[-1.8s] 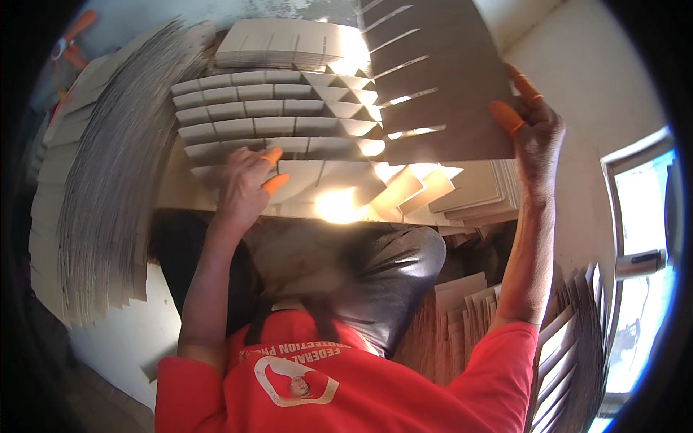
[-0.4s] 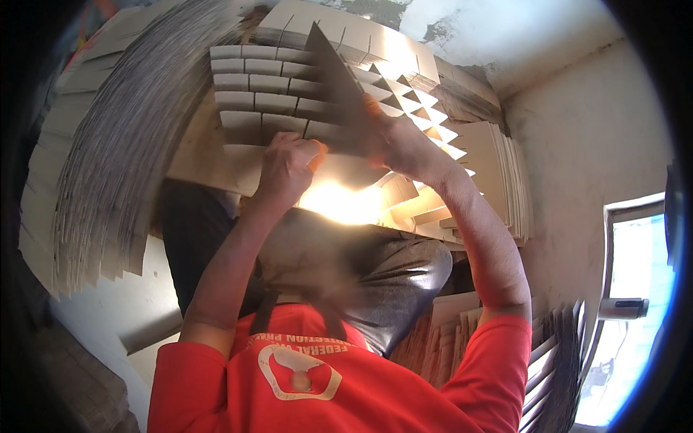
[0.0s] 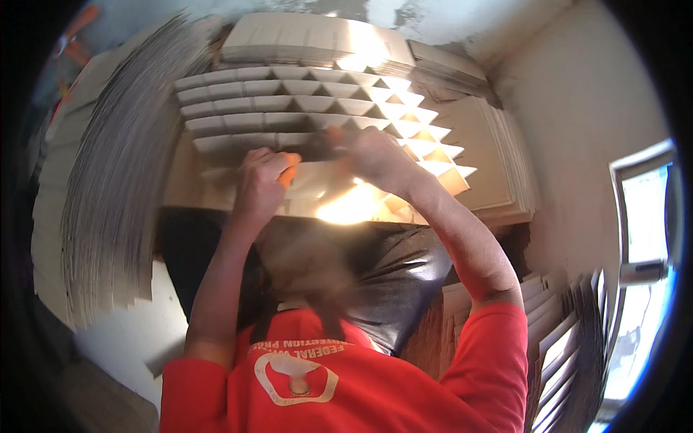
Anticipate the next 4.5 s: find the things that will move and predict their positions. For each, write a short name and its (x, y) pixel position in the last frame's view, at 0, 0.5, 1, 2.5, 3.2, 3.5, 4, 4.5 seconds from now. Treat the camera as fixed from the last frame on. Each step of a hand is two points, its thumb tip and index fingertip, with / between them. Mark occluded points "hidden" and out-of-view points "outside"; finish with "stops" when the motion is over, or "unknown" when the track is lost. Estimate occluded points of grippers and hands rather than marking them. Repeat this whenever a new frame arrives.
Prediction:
cardboard divider grid: (319, 130) (341, 138) (341, 138) (272, 127) (285, 128) (278, 129) (314, 133) (314, 133)
short slotted cardboard sheet: (474, 152) (468, 152) (482, 149) (292, 81) (267, 94) (258, 101) (280, 142) (280, 142)
left hand: (296, 170)/(298, 159) (261, 170)/(261, 145) (260, 167)/(255, 144) (260, 165)/(257, 154) (263, 162)/(258, 152) (260, 160)/(255, 153) (253, 166)/(248, 146) (231, 185)/(229, 174)
right hand: (353, 165)/(351, 142) (495, 185)/(507, 175) (524, 170)/(525, 173) (354, 99)/(358, 36) (326, 134)/(314, 84) (312, 145)/(300, 98) (410, 129)/(409, 115) (492, 182)/(502, 170)

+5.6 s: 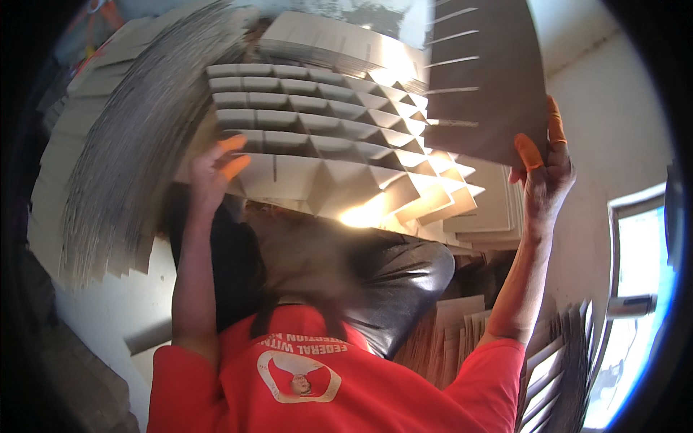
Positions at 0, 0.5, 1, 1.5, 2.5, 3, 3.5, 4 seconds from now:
cardboard divider grid: (330, 135) (280, 127) (278, 132) (277, 132) (329, 129) (328, 127) (331, 170) (392, 120)
short slotted cardboard sheet: (485, 78) (280, 80) (275, 84) (262, 96) (255, 101) (260, 126) hidden hidden
left hand: (245, 161)/(242, 138) (256, 163)/(256, 153) (257, 162)/(256, 152) (258, 161)/(259, 151) (264, 156)/(262, 148) (269, 159)/(267, 131) (279, 151)/(306, 108) (314, 100)/(320, 94)
right hand: (517, 136)/(541, 98) (371, 107)/(370, 45) (367, 100)/(361, 43) (348, 118)/(339, 62) (314, 130)/(299, 88) (317, 127)/(321, 97) (324, 177)/(326, 146) (346, 237)/(344, 225)

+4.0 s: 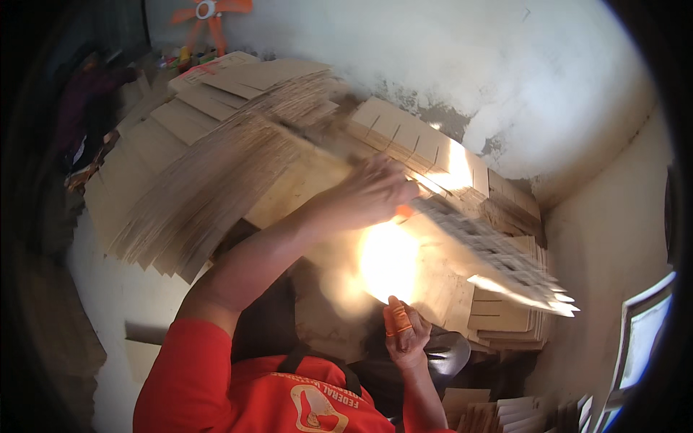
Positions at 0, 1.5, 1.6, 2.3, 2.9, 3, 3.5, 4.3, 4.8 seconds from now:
short slotted cardboard sheet: (504, 303) (502, 284) (502, 284) (544, 274) (528, 237) (516, 236) (511, 229) (520, 228) (522, 232)
long slotted cardboard strip: (417, 143) (417, 143) (417, 143) (417, 143) (414, 148) (415, 148) (417, 155) (406, 198) (406, 226)
left hand: (393, 197)/(398, 193) (331, 297)/(337, 281) (332, 294)/(338, 278) (423, 188)/(432, 175) (442, 173)/(441, 172) (444, 170)/(442, 170) (454, 180)/(462, 175) (449, 243)/(452, 236) (454, 270)/(462, 249)
right hand: (388, 313)/(390, 302) (517, 305)/(529, 299) (518, 304)/(530, 299) (556, 306)/(556, 307) (533, 263)/(529, 265) (521, 262)/(517, 266) (506, 254)/(500, 264) (502, 251)/(498, 257) (495, 254)/(491, 255)

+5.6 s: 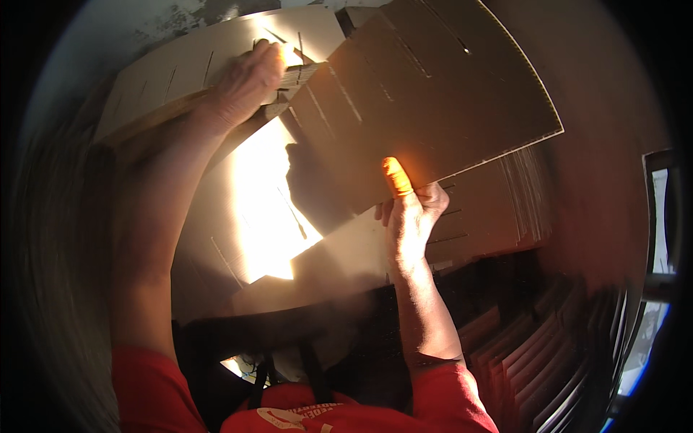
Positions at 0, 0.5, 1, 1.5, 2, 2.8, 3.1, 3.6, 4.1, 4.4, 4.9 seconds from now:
short slotted cardboard sheet: (417, 106) (413, 103) (418, 104) (411, 103) (409, 99) (420, 101) (422, 102) (399, 101) (394, 107) (385, 105) (406, 117)
long slotted cardboard strip: (265, 211) (251, 219) (253, 230) hidden hidden hidden hidden hidden hidden hidden hidden
long slotted cardboard strip: (217, 65) (204, 103) (215, 123) (252, 208) (252, 208) (258, 213) (261, 233) (255, 249) hidden hidden hidden
long slotted cardboard strip: hidden hidden hidden (217, 72) (216, 74) (219, 102) (233, 141) (223, 165) (225, 187) (247, 225) (270, 214)
long slotted cardboard strip: hidden hidden hidden hidden hidden hidden (206, 61) (201, 81) (200, 92) (215, 116) (232, 102)
left hand: (271, 68)/(278, 55) (282, 98)/(277, 101) (297, 133)/(292, 134) (322, 135)/(306, 86) (273, 69)/(266, 74) (282, 96)/(274, 111) (294, 126)/(299, 130) (295, 143)/(300, 139) (292, 172)/(288, 175) (358, 238)/(343, 216) (301, 102)/(284, 52)
right hand: (393, 162)/(389, 168) (389, 166)/(386, 179) (387, 170)/(387, 181) (381, 174)/(380, 171) (375, 171)/(373, 168) (385, 172)/(383, 168) (380, 168)/(379, 170) (393, 169)/(394, 166) (389, 172)/(389, 167) (386, 171)/(391, 180) (407, 167)/(410, 182)

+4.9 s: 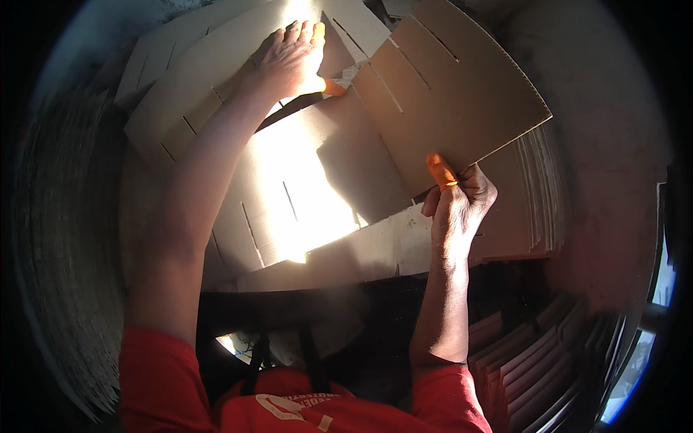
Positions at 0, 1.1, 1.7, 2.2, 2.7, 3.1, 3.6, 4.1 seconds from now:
short slotted cardboard sheet: (439, 103) (432, 97) (434, 93) (433, 91) (437, 99) (440, 97) (435, 97) (431, 89)
long slotted cardboard strip: (287, 184) (280, 200) (286, 207) (287, 250) hidden hidden hidden hidden
long slotted cardboard strip: (254, 70) (230, 93) (231, 88) (252, 126) (274, 189) (282, 170) (280, 174) (278, 183)
long slotted cardboard strip: hidden hidden hidden (243, 24) (243, 24) (240, 39) (239, 41) (230, 39)
left hand: (327, 78)/(314, 25) (312, 71)/(307, 75) (308, 73)/(306, 76) (334, 127)/(339, 129) (351, 149)/(340, 99) (275, 49)/(275, 51) (289, 40)/(285, 39) (290, 26)/(288, 27)
right hand: (434, 154)/(435, 170) (423, 156)/(421, 164) (422, 159)/(425, 151) (416, 155)/(423, 170) (431, 176)/(437, 161) (433, 163)/(435, 158) (428, 161)/(432, 159) (423, 161)/(429, 160)

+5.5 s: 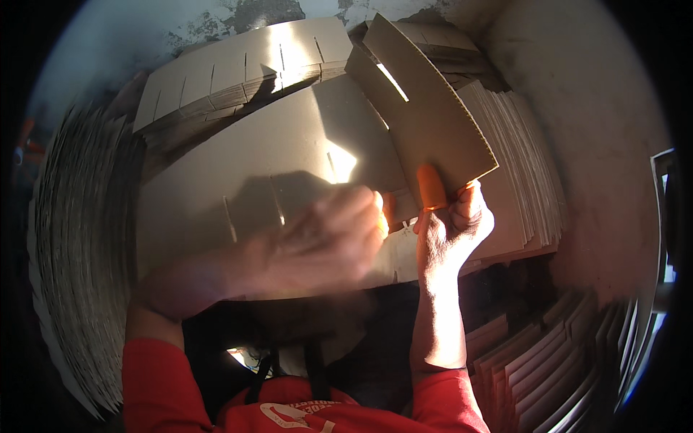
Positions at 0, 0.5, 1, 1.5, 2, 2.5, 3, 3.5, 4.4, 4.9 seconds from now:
short slotted cardboard sheet: (417, 114) (422, 111) (418, 112) (409, 115) (394, 111) (333, 118) (326, 132) (394, 201) (384, 199) (373, 206)
long slotted cardboard strip: (271, 179) (295, 165) (292, 167) (284, 174) (267, 231) hidden hidden hidden hidden hidden
long slotted cardboard strip: (244, 63) (243, 66) (245, 57) (254, 67) (249, 116) (156, 207) (120, 268) (251, 314) (228, 306) (226, 299)
left hand: (361, 229)/(361, 211) (283, 81)/(281, 66) (289, 50)/(298, 41) (313, 53)/(320, 49) (323, 100)/(326, 95) (261, 143)/(268, 129) (271, 270)/(244, 209) (177, 299)/(159, 236) (129, 264)/(115, 233) (99, 253)/(106, 236)
right hand: (432, 179)/(435, 165) (427, 177)/(435, 175) (415, 178)/(423, 173) (401, 186)/(421, 160) (389, 181)/(436, 131) (346, 214)/(361, 163) (337, 212)/(329, 133) (340, 123)/(338, 103) (425, 246)/(433, 230) (417, 278)/(410, 253)

